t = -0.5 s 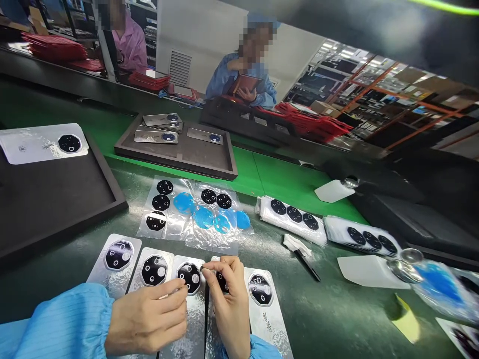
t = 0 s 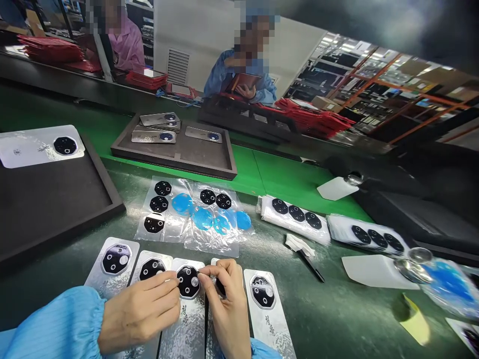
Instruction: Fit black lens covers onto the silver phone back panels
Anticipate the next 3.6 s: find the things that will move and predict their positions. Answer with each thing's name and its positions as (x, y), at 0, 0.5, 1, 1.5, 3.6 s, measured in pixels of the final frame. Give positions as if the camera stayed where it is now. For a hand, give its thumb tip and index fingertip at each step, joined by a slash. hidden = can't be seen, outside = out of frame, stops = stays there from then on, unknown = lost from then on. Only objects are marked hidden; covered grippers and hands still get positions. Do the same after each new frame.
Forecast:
left hand: (176, 306)/(180, 306) (176, 304)/(179, 308) (175, 306)/(178, 307) (175, 306)/(177, 308) (132, 312)/(139, 315)
right hand: (206, 272)/(200, 277) (191, 273)/(183, 281) stops

